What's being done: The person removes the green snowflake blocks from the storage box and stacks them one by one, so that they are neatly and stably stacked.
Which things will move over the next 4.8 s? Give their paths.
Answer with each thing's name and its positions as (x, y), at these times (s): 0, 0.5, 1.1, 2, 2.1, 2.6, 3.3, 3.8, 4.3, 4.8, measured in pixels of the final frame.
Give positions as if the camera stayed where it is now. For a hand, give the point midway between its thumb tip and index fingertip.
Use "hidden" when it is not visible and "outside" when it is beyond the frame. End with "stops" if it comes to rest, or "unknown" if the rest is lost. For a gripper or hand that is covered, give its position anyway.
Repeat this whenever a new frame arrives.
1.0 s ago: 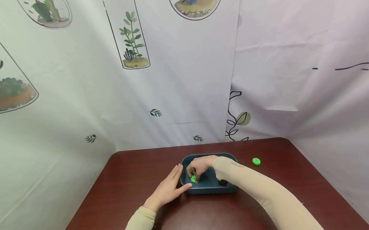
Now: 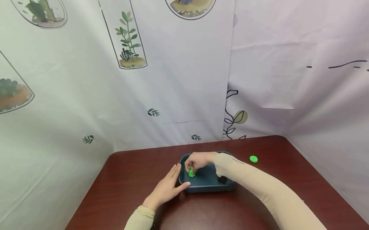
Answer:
green snowflake block: (191, 174) (193, 163) (215, 143) (250, 142) (251, 144) (254, 154) (254, 157) stops
right hand: (188, 175) (190, 163) (212, 142) (250, 140) (251, 142) (254, 152) (254, 156) (254, 157) (255, 157) (252, 152)

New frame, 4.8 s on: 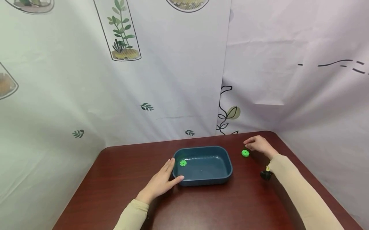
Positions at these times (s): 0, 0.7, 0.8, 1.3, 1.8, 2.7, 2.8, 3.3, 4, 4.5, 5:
right hand: (244, 147) (215, 140) (210, 141) (196, 150) (187, 159) (179, 165) (179, 167) (179, 170) (181, 170) (180, 167) (177, 158)

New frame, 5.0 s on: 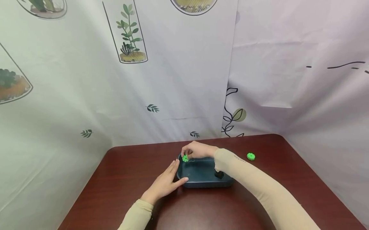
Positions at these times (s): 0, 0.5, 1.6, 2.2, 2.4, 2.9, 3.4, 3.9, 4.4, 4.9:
green snowflake block: (185, 158) (202, 143) (248, 133) (252, 151) (252, 154) stops
right hand: (182, 159) (199, 144) (248, 131) (254, 150) (253, 153) (254, 155) (253, 153) (252, 156) (249, 159) (248, 160)

